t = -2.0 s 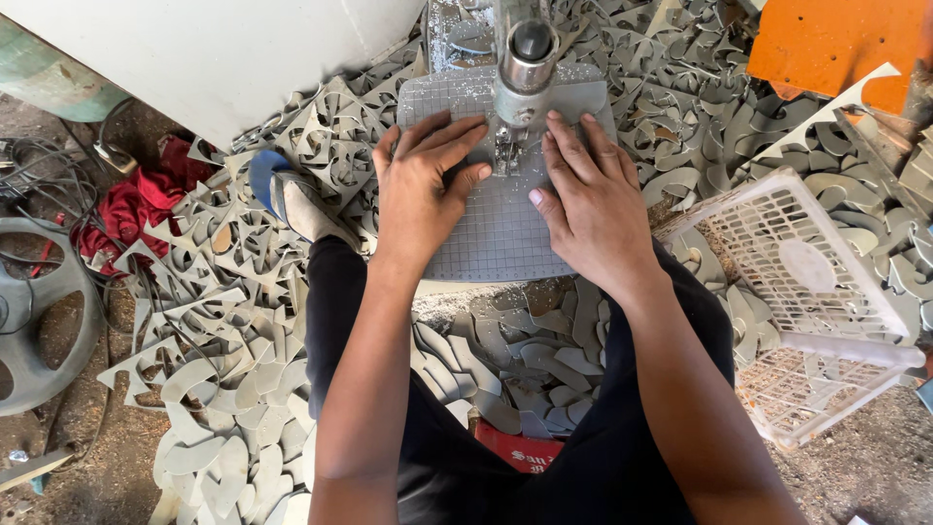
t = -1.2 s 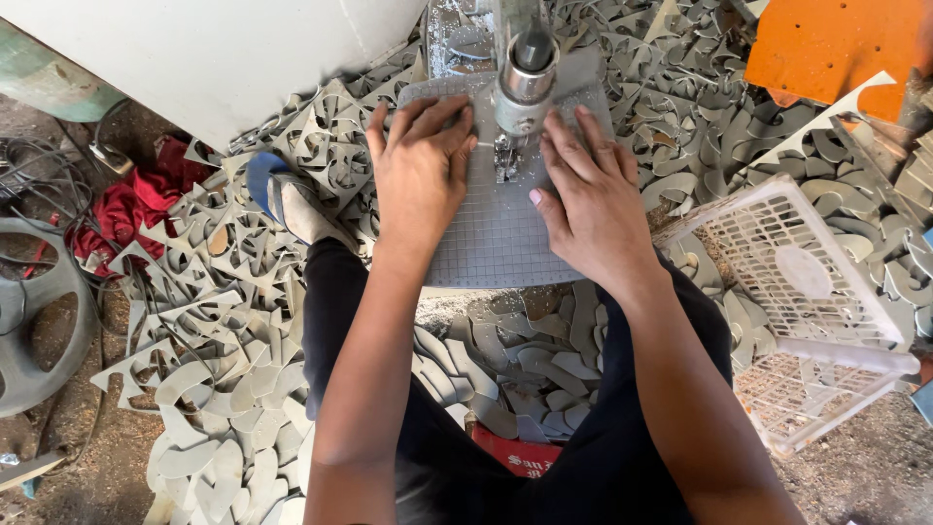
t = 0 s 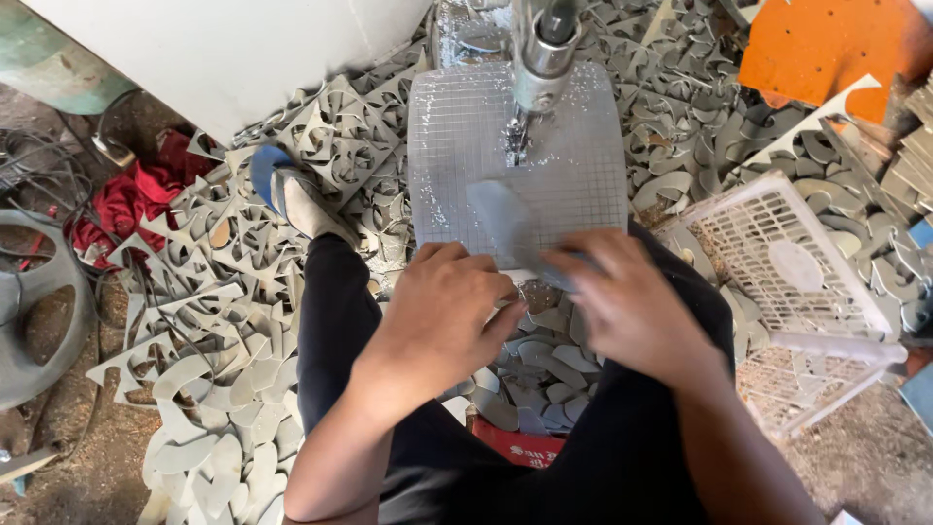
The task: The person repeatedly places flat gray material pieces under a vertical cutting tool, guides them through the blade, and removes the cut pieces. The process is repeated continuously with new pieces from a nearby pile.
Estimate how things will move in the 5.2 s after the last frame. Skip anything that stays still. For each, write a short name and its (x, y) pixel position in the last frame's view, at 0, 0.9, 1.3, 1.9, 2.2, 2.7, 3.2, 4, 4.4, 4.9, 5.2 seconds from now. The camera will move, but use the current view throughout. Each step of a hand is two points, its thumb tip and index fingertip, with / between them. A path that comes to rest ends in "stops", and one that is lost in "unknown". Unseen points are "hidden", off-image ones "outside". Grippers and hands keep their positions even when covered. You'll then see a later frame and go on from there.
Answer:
curved flat gray piece: hidden hidden hidden (536, 231) (520, 217) (531, 201) (527, 190) (522, 184) stops
left hand: (520, 309)/(503, 301) (513, 362)/(506, 358) (538, 355)/(534, 350) (499, 212)/(493, 216) (483, 233)/(494, 212) (500, 232)/(489, 204) (498, 219)/(482, 197) (498, 210)/(482, 188) (494, 204)/(479, 178) (486, 198)/(470, 166) (482, 193)/(469, 158)
right hand: (585, 298)/(552, 260) (562, 233)/(571, 194) (562, 230)/(570, 193) (573, 240)/(572, 209) (576, 216)/(586, 219) (554, 225)/(574, 209) (545, 212)/(568, 185) (544, 203)/(563, 179) (538, 206)/(562, 183) (532, 210)/(560, 189) (554, 202)/(559, 185)

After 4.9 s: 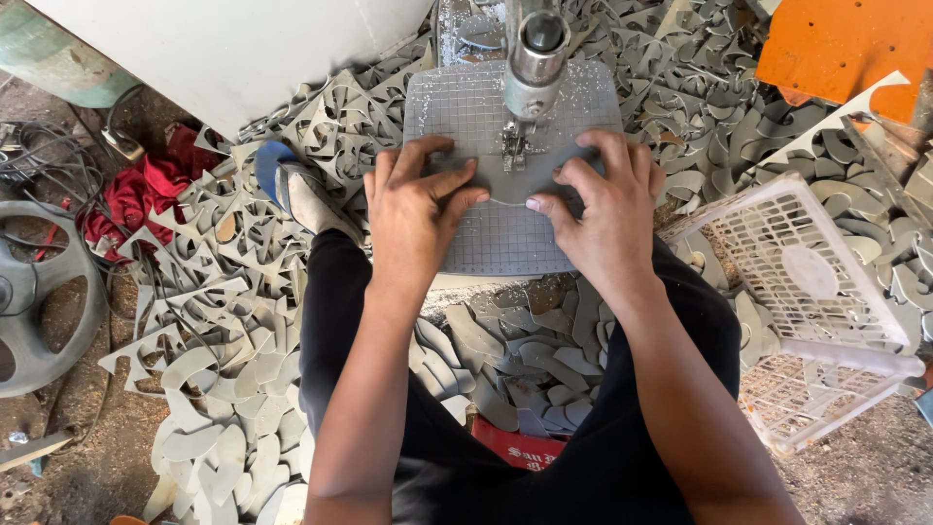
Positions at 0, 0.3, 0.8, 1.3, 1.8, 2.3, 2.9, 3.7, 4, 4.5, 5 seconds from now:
left hand: (487, 198)/(471, 164) (482, 192)/(470, 156) (479, 181)/(473, 146) (539, 221)/(481, 163) (534, 213)/(479, 151) (539, 203)/(480, 138) (531, 200)/(489, 125) (509, 185)/(501, 120) (517, 221)/(492, 146) (498, 204)/(493, 136) (504, 200)/(494, 154)
right hand: (535, 209)/(563, 188) (557, 201)/(562, 184) (551, 205)/(560, 190) (549, 207)/(565, 173) (550, 219)/(579, 173) (544, 222)/(580, 180) (546, 234)/(573, 191) (522, 237)/(565, 207) (515, 236)/(562, 206) (500, 231)/(557, 133) (495, 223)/(553, 134)

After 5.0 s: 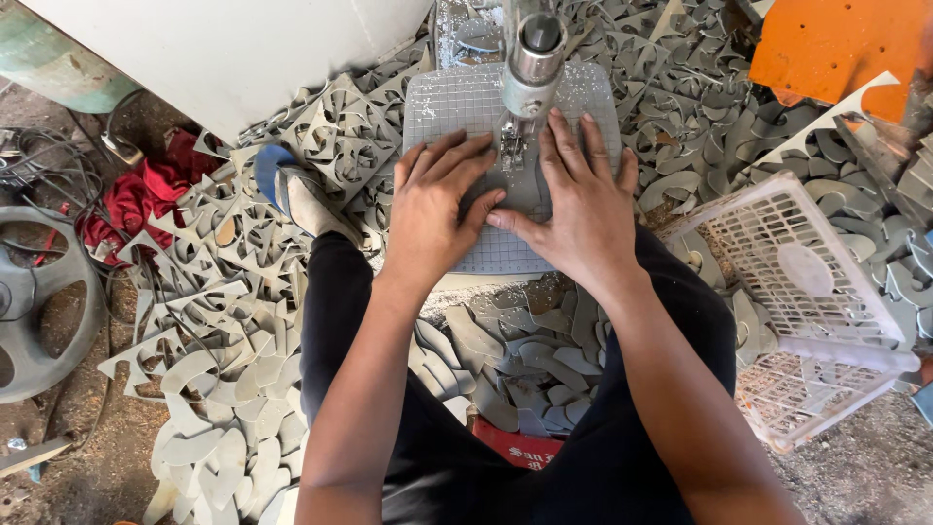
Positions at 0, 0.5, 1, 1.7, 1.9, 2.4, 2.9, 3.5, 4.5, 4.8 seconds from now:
curved flat gray piece: (518, 182) (513, 178) (511, 175) (511, 167) (512, 163) (512, 154) (513, 148) (516, 142) (524, 127) (527, 126)
left hand: (501, 199)/(491, 153) (515, 222)/(489, 148) (504, 213)/(490, 142) (495, 203)/(484, 146) (494, 199)/(483, 144) (491, 194)/(479, 147) (493, 187)/(477, 144) (492, 177)/(473, 138) (492, 164)/(484, 133) (491, 163)/(486, 130)
right hand: (493, 222)/(550, 134) (506, 240)/(551, 134) (509, 232)/(556, 137) (508, 225)/(556, 138) (510, 218)/(559, 138) (517, 211)/(562, 140) (518, 208)/(562, 137) stops

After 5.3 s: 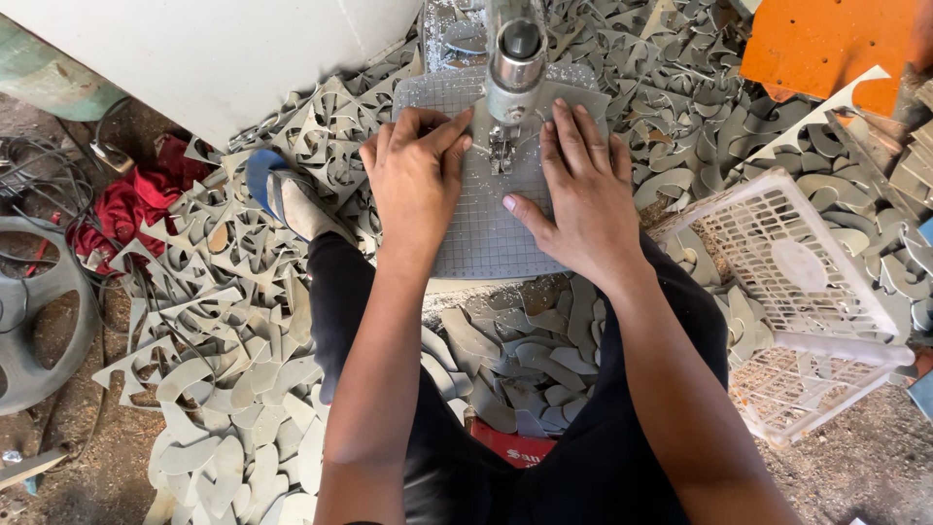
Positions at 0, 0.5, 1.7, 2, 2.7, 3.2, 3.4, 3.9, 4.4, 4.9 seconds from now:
curved flat gray piece: (528, 114) (507, 145) (446, 212) (549, 254) hidden hidden hidden hidden hidden hidden
curved flat gray piece: hidden hidden hidden hidden hidden hidden hidden (534, 278) (540, 242) (524, 229)
left hand: (468, 140)/(471, 111) (447, 168)/(435, 151) (446, 255)/(463, 226) (493, 295)/(506, 267) (513, 360)/(512, 338) (472, 330)/(479, 305) (492, 336)/(500, 325) (529, 284)/(538, 263) (498, 260)/(490, 224) (491, 236)/(490, 194)
right hand: (511, 201)/(552, 131) (548, 185)/(570, 149) (481, 288)/(479, 218) (605, 319)/(582, 274) (538, 233)/(559, 168) (541, 219)/(557, 176) (543, 220)/(557, 176) (567, 273)/(564, 245) (584, 225)/(586, 196) (574, 244)/(564, 178)

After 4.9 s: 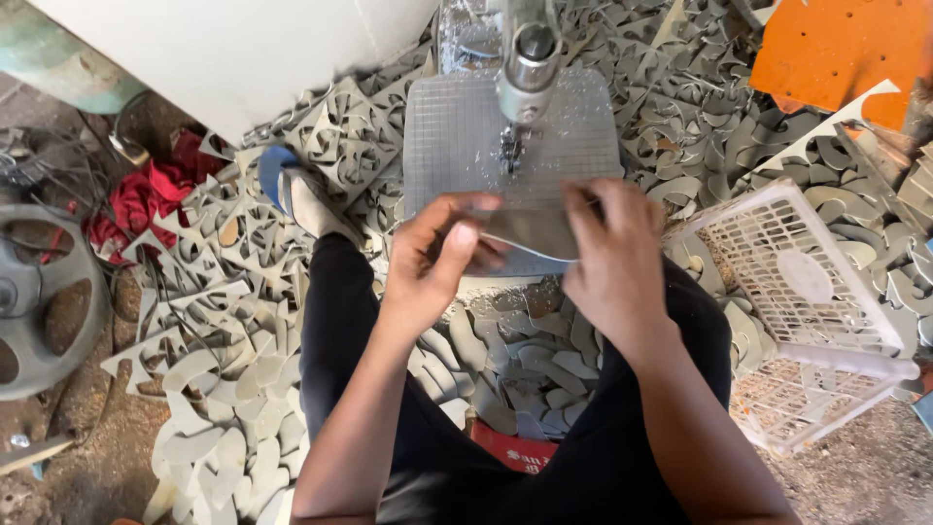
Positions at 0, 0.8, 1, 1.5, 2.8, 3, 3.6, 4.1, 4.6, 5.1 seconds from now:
curved flat gray piece: (531, 232) (521, 196) (518, 191) (518, 185) (517, 170) (518, 179) (510, 194) (508, 185) (507, 181) (507, 174)
left hand: (498, 238)/(499, 197) (491, 225)/(475, 203) (491, 216)/(474, 199) (492, 209)/(472, 191) (487, 192)/(469, 175) (486, 199)/(466, 187) (474, 215)/(455, 199) (474, 207)/(455, 192) (473, 201)/(455, 184) (473, 196)/(455, 179)
right hand: (579, 248)/(571, 183) (565, 214)/(563, 183) (563, 205)/(557, 174) (560, 204)/(558, 173) (557, 195)/(560, 167) (559, 203)/(562, 178) (544, 216)/(552, 186) (545, 208)/(550, 180) (542, 205)/(550, 177) (540, 199)/(548, 172)

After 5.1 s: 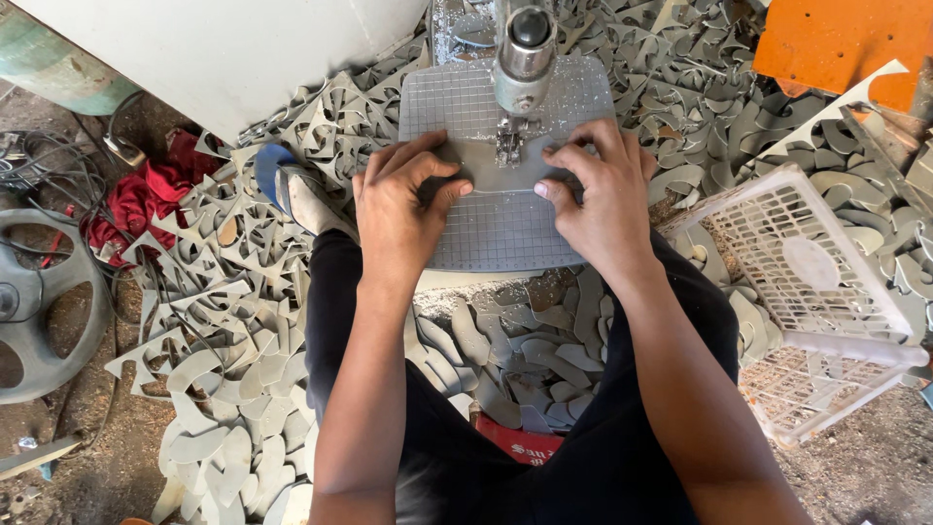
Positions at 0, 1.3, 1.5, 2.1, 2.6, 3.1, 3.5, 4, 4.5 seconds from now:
curved flat gray piece: (504, 166) (522, 189) (527, 185) (531, 177) (529, 178) (527, 174) stops
left hand: (470, 189)/(452, 173) (496, 219)/(481, 203) (502, 214)/(483, 201) (507, 209)/(486, 197) (506, 206)/(484, 194) (504, 201)/(483, 191) (500, 199)/(481, 188) (494, 193)/(478, 176) (487, 186)/(475, 163)
right hand: (539, 191)/(547, 163) (572, 205)/(576, 193) (574, 195)/(574, 182) (576, 188)/(576, 172) (576, 189)/(576, 175) (573, 190)/(576, 176) (572, 191)/(577, 178) (571, 196)/(576, 181) (559, 204)/(574, 192)

